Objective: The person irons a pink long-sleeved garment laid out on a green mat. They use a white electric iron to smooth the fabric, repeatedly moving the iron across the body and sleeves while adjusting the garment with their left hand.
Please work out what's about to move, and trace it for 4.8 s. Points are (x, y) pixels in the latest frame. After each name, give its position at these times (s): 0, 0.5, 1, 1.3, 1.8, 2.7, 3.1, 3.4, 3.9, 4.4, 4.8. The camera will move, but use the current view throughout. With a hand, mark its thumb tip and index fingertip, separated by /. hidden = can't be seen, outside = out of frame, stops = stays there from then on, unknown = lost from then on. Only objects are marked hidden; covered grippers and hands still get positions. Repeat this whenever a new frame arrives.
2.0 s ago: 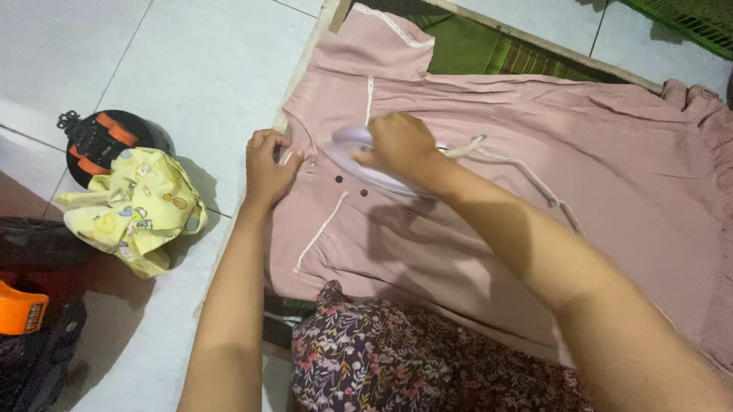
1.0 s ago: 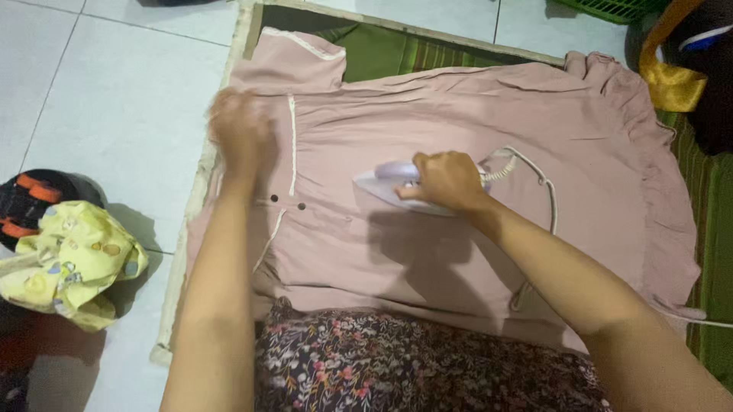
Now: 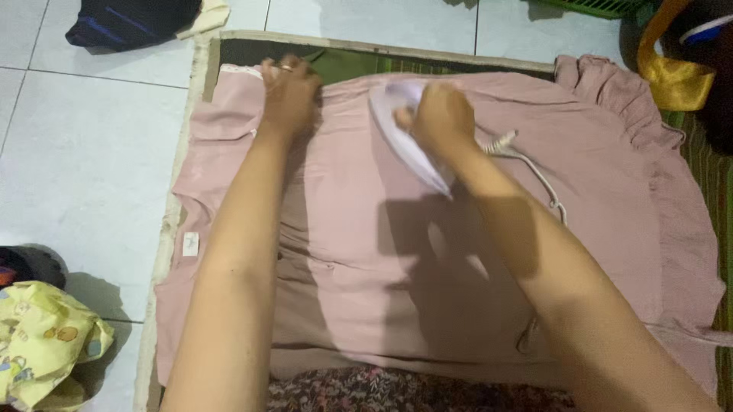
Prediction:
white and lilac electric iron: (415, 135) (443, 160) (418, 125) (396, 115) (377, 109) (344, 126) (343, 188) (322, 157) (315, 165) (362, 138) (350, 114)
pink dress with white trim: (429, 223) (419, 241) (429, 239) (426, 240) (429, 231) (433, 224) stops
left hand: (311, 99)/(316, 99) (350, 83)/(350, 80) (298, 89)/(290, 87) (295, 99)/(280, 104) (273, 98)/(264, 87) (237, 150)/(224, 122) (231, 145)/(219, 118) (237, 153)/(229, 122) (230, 150)/(224, 118) stops
right hand: (401, 112)/(423, 113) (426, 140)/(432, 123) (401, 105)/(392, 82) (370, 96)/(369, 72) (355, 93)/(365, 82) (323, 114)/(346, 103) (329, 189)/(352, 176) (292, 143)/(310, 132) (287, 155)/(306, 141) (330, 115)/(360, 98) (319, 90)/(343, 82)

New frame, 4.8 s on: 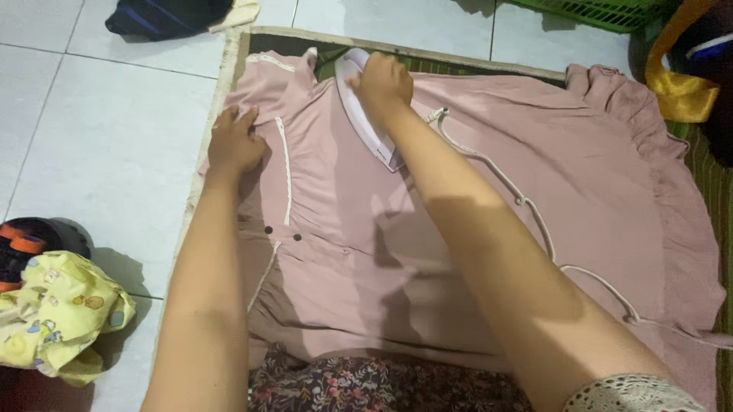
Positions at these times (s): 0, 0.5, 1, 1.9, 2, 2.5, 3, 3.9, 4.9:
white and lilac electric iron: (372, 109) (384, 122) (357, 144) (564, 227) (597, 226) outside outside outside outside
pink dress with white trim: (447, 223) (447, 223) (447, 223) (447, 223) (447, 223) (447, 223) (447, 223) (454, 204) (419, 226)
left hand: (257, 135)/(256, 106) (256, 134)/(255, 105) (256, 134)/(251, 105) (438, 197)/(445, 174) (459, 205)/(463, 182) (576, 298)/(575, 259) (690, 376)/(674, 364) (545, 321)/(550, 308) (489, 246)/(487, 240)
right hand: (347, 82)/(370, 77) (358, 100)/(367, 85) (333, 127)/(353, 118) (544, 206)/(567, 210) (581, 194)/(604, 201) outside unknown

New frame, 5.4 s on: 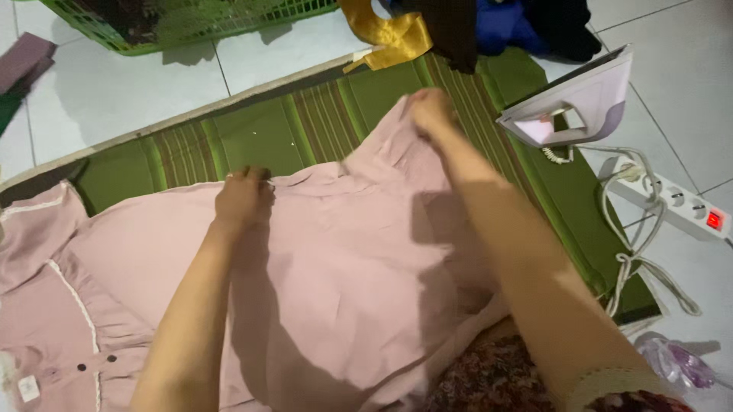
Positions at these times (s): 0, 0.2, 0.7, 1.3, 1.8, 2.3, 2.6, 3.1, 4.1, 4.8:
white and lilac electric iron: (573, 105) (573, 105) (573, 105) (573, 105) (573, 105) (557, 100) (472, 168) (449, 174) (447, 155) (426, 142)
pink dress with white trim: (258, 292) (266, 279) (257, 278) (280, 265) (289, 259) (289, 259) (286, 265) (273, 269) (275, 267) (265, 274)
left hand: (267, 188)/(263, 172) (252, 171)/(249, 164) (366, 177)/(375, 155) (433, 172)/(431, 138) (442, 174)/(441, 141) (409, 140)/(411, 123) (371, 134)/(365, 118) (390, 123)/(370, 110) (385, 117)/(371, 121) (360, 95)/(357, 99)
right hand: (414, 103)/(414, 105) (454, 59)/(455, 67) (389, 187)/(396, 156) (443, 173)/(453, 167) (457, 197)/(479, 177) (558, 123)/(582, 115) (478, 158)/(497, 149) (439, 152)/(468, 144) (428, 131)/(447, 116) (413, 116)/(433, 105)

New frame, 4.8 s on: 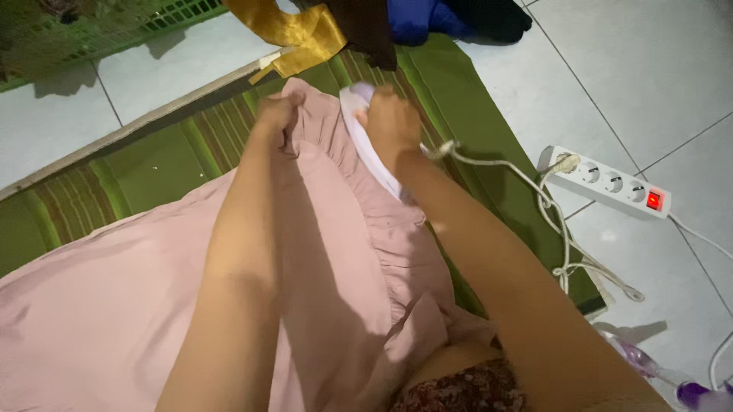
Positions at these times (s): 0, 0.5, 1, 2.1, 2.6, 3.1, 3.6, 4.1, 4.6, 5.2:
white and lilac electric iron: (376, 140) (360, 127) (378, 126) (379, 137) (358, 124) (337, 129) (342, 128) (343, 129) (352, 148) (350, 134)
pink dress with white trim: (223, 298) (223, 309) (220, 303) (223, 307) stops
left hand: (304, 95)/(301, 99) (307, 97)/(298, 113) (304, 151)/(292, 155) (296, 150)/(288, 158) (292, 149)/(282, 157) (288, 155)/(275, 153) (293, 160)/(281, 168) stops
right hand: (359, 114)/(378, 100) (341, 103)/(362, 87) (360, 103)/(388, 89) (355, 121)/(380, 105) (332, 109)/(353, 88) (314, 122)/(338, 101) (319, 119)/(342, 99) (319, 114)/(326, 90) (327, 147)/(329, 121) (329, 131)/(348, 109)

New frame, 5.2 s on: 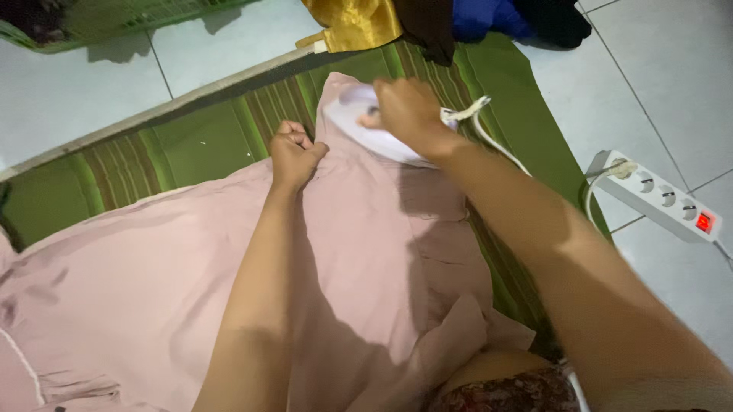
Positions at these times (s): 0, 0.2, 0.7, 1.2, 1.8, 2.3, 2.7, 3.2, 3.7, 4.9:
white and lilac electric iron: (384, 126) (371, 100) (413, 121) (433, 148) (455, 246) (448, 204) (433, 179) (439, 170) (465, 232) (340, 188)
pink dress with white trim: (252, 292) (257, 285) (253, 295) (253, 286) (261, 282) (273, 273) (268, 272) (269, 267) (267, 276) (246, 280)
left hand: (323, 147)/(311, 155) (323, 146)/(311, 154) (322, 145)/(309, 152) (322, 139)/(306, 120) (341, 94)/(329, 95) (366, 122)/(355, 90) (345, 153)/(334, 124) (346, 149)/(335, 121) (341, 105)/(336, 105) (251, 150)/(247, 145)
right hand: (364, 122)/(384, 101) (350, 81)/(371, 65) (391, 103)/(414, 86) (411, 134)/(445, 121) (440, 247)/(463, 232) (437, 196)/(455, 184) (416, 165)/(444, 158) (420, 152)/(450, 149) (444, 226)/(479, 216) (321, 169)/(340, 160)

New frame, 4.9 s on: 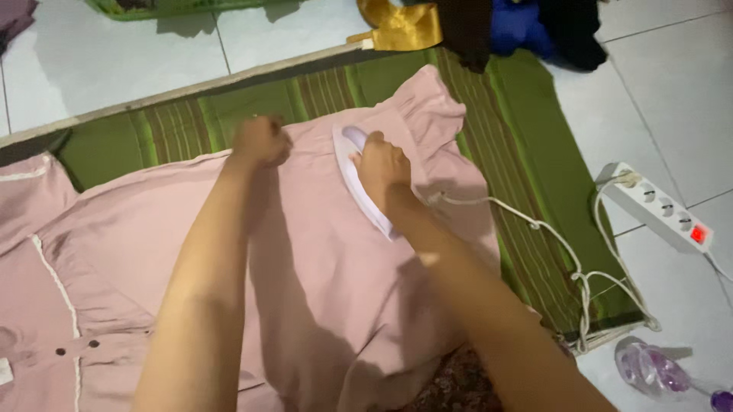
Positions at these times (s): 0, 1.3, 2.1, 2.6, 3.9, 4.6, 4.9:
white and lilac electric iron: (369, 179) (391, 157) (393, 195) (375, 160) (302, 149) (261, 157) (334, 139)
pink dress with white trim: (269, 257) (250, 263) (251, 267) (242, 280) (231, 287) stops
left hand: (285, 134)/(282, 129) (302, 114)/(300, 119) (303, 114)/(297, 118) (252, 150)/(243, 148) (164, 156)/(160, 153) (161, 159)/(160, 157) (156, 153)/(154, 156)
right hand: (352, 159)/(372, 152) (383, 131)/(406, 125) (382, 160)/(402, 140) (357, 137)/(378, 125) (282, 150)/(302, 130) (242, 153)/(251, 134) (311, 145)/(330, 122)

